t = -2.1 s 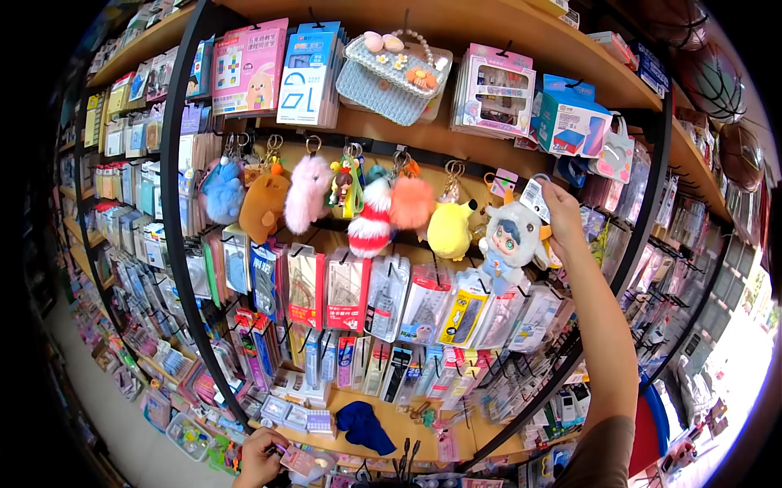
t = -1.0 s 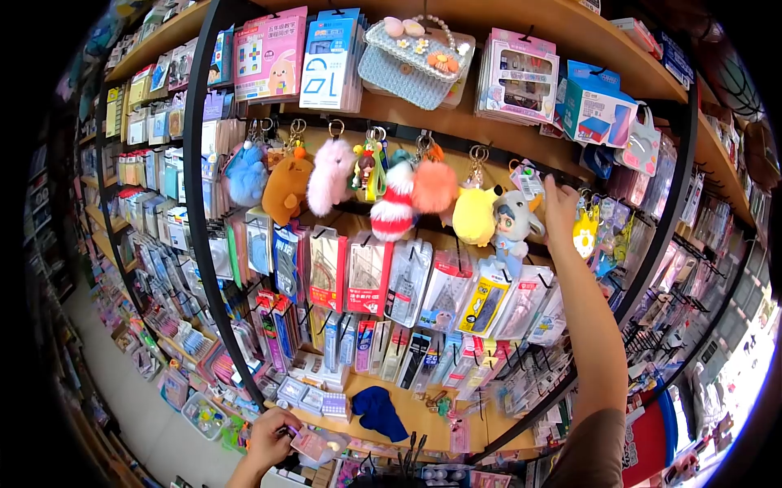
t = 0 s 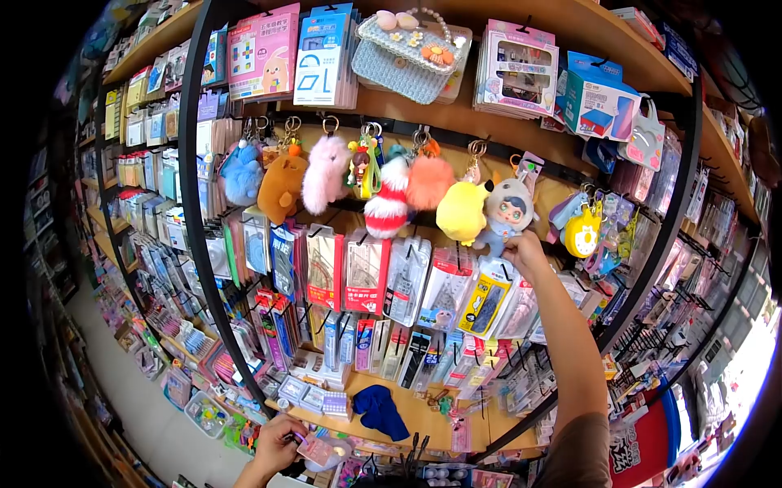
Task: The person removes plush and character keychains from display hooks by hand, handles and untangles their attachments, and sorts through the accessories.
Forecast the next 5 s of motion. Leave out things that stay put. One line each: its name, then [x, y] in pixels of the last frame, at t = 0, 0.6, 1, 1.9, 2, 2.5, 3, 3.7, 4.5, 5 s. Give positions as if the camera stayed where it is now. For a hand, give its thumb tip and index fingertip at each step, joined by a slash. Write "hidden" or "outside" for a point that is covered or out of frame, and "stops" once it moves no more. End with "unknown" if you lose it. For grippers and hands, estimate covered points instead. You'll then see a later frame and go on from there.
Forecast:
lavender plush doll keychain with yellow horns: [329, 454] [349, 432] [397, 422] [444, 417] [447, 422] [434, 415] [455, 387] [537, 243] [519, 228] [514, 229]
black hooded plush doll keychain: hidden hidden [352, 434] [394, 430] [397, 434] [395, 433] [389, 412] [342, 448] [320, 454] [320, 443]
left hand: [298, 441]/[302, 435] [317, 411]/[325, 406] [374, 390]/[383, 382] [435, 388]/[449, 381] [439, 388]/[451, 382] [434, 381]/[434, 374] [404, 363]/[404, 360] [351, 402]/[353, 402] [323, 412]/[325, 411] [323, 400]/[325, 402]
right hand: [505, 240]/[504, 228] [514, 245]/[535, 233] [395, 397]/[401, 388] [451, 365]/[440, 367] [457, 357]/[444, 359] [436, 392]/[438, 383] [479, 352]/[480, 350] [559, 185]/[556, 191] [545, 176]/[558, 175] [526, 181]/[551, 163]

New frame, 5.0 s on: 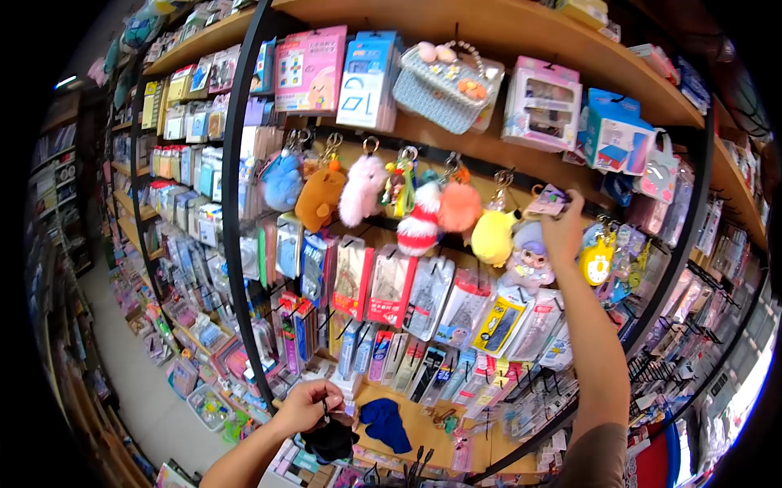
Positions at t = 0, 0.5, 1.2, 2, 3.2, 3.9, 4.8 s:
black hooded plush doll keychain: [330, 438] [325, 405] [401, 384] [488, 353] [530, 321] [537, 253] [529, 245]
left hand: [339, 398]/[340, 400] [335, 352]/[336, 354] [413, 348]/[416, 336] [514, 314]/[507, 307] [542, 288]/[532, 290] [465, 360]/[463, 350] [329, 454]/[329, 454]
right hand: [546, 211]/[569, 195] [551, 199]/[560, 191] [434, 366]/[441, 354] [504, 324]/[518, 312] [559, 267]/[553, 268] [568, 198]/[559, 203] [532, 218]/[556, 202]

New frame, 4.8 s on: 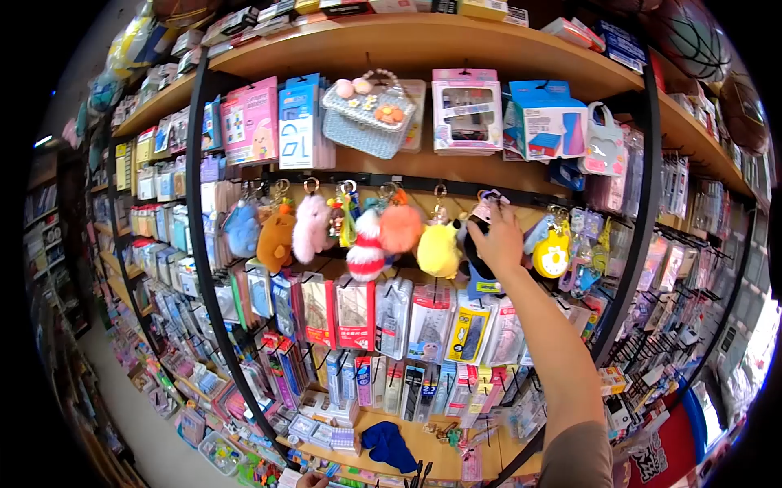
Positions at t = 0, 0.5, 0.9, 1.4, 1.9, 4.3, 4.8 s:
left hand: [325, 477]/[326, 478] [335, 483]/[334, 482] [351, 483]/[350, 483] outside outside unknown
right hand: [472, 225]/[494, 204] [464, 253]/[491, 215] [496, 359]/[509, 337] outside outside unknown

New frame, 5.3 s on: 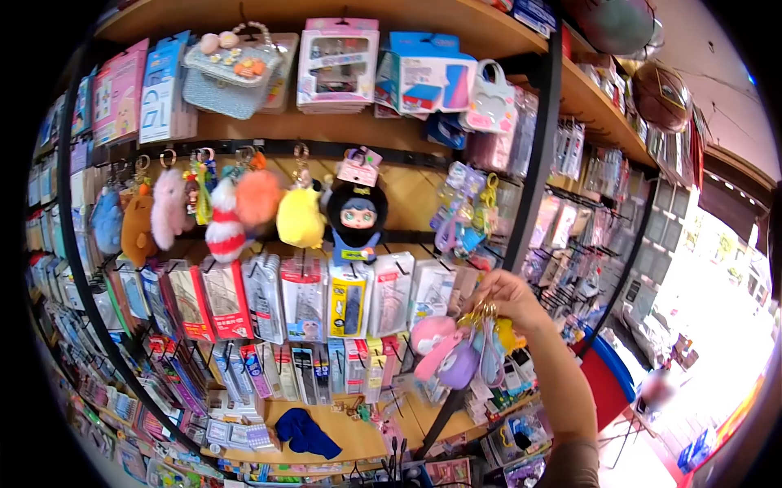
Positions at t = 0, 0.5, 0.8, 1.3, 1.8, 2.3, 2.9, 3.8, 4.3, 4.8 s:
bunch of colorful coin purse keychains: hidden [464, 406] [467, 414] [475, 422] [463, 420] [409, 444] [428, 440] [437, 436] [427, 444] [391, 465]

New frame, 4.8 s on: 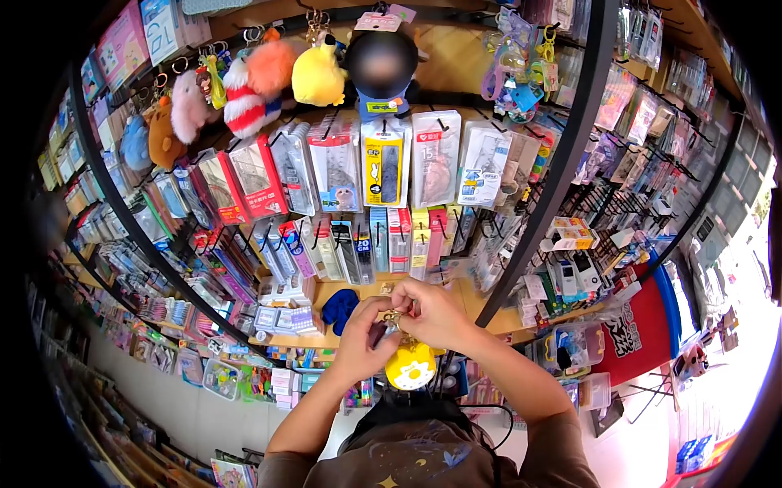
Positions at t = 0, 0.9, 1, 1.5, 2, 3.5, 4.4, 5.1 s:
bunch of colorful coin purse keychains: [409, 360] [312, 349] [301, 341] [240, 352] [233, 373] [220, 342] [251, 400] [238, 354]
dark blue cloth: [340, 310] [340, 310] [340, 310] [340, 310] [343, 319] [391, 106] [275, 276] [355, 294]
left hand: [398, 336]/[395, 307] [298, 323]/[298, 321] [275, 319]/[275, 320] [229, 347]/[229, 347] [223, 387]/[223, 374] [202, 330]/[202, 329] [238, 366]/[234, 364] [220, 324]/[218, 321]
right hand: [401, 320]/[401, 305] [322, 321]/[319, 308] [327, 303]/[326, 297] [351, 333]/[356, 308] [355, 342]/[353, 334] [301, 199]/[327, 158] [302, 305]/[295, 273] [357, 305]/[362, 266]

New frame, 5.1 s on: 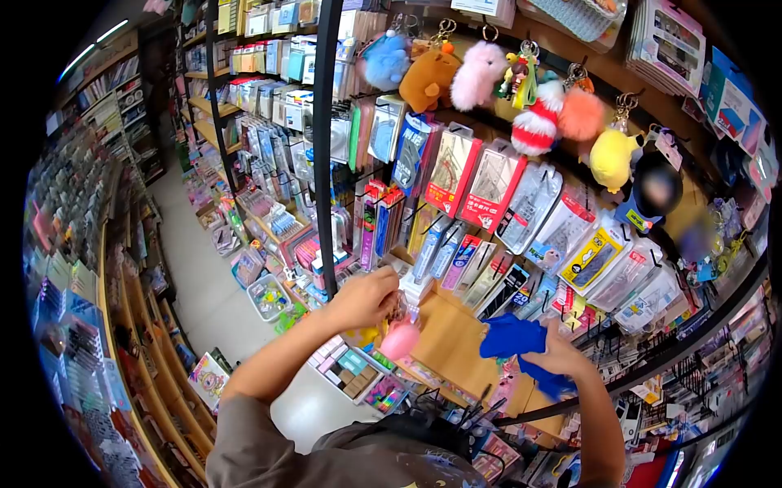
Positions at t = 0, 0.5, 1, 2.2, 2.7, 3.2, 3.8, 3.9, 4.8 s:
bunch of colorful coin purse keychains: [391, 335] [408, 298] [432, 273] [461, 301] [466, 313] [465, 306] [487, 285] [500, 283] [436, 352]
dark blue cloth: [520, 345] [707, 284] [738, 254] [627, 321] [743, 369] [749, 286] hidden [480, 316] [655, 274]
left hand: [390, 297]/[391, 292] [416, 255]/[407, 249] [439, 226]/[422, 228] [459, 262]/[450, 262] [463, 274]/[452, 274] [464, 276]/[464, 281] [477, 259]/[481, 265] [479, 260]/[484, 266] [451, 310]/[455, 306]
right hand: [523, 358]/[540, 326] [657, 303]/[696, 292] [703, 291]/[729, 271] [600, 355]/[611, 343] [647, 354]/[664, 336] [702, 345]/[721, 318] [670, 366]/[691, 344] [545, 362]/[541, 345] [658, 345]/[672, 315]

